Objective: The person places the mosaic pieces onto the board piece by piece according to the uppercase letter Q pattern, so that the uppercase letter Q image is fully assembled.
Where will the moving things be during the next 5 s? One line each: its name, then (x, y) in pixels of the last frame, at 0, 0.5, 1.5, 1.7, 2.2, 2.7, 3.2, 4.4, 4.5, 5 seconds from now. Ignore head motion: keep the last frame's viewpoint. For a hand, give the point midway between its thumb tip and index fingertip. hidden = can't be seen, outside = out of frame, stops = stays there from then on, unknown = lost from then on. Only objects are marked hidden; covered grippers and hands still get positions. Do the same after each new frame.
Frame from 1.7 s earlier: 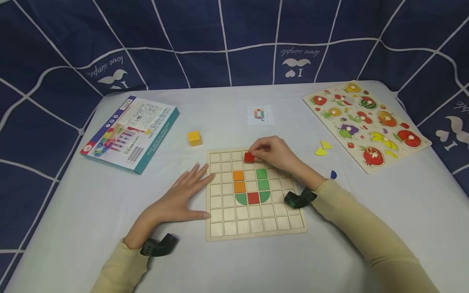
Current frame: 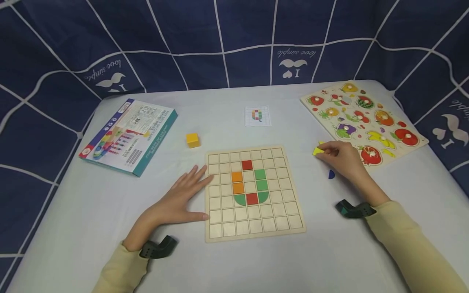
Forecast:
yellow quarter-circle mosaic tile: (317, 151) (318, 152) (273, 150) (263, 155) (258, 164) stops
right hand: (320, 152) (319, 153) (272, 143) (261, 149) (252, 159) (279, 149) (324, 143) (324, 141) (326, 140) (322, 135)

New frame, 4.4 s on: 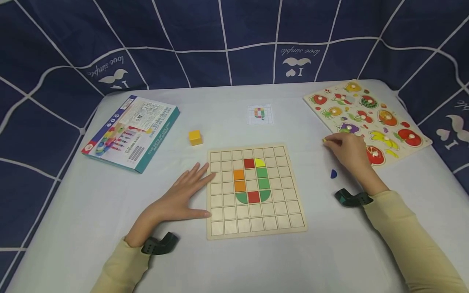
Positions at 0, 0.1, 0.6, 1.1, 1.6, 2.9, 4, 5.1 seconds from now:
yellow quarter-circle mosaic tile: (325, 141) (326, 140) (321, 139) (269, 146) (237, 159) (239, 164) stops
blue semicircle mosaic tile: (333, 173) (333, 173) (333, 173) (333, 173) (333, 173) hidden (320, 173) (267, 208)
right hand: (327, 141) (329, 139) (325, 135) (271, 143) (235, 153) (307, 157) (322, 176) (269, 211)

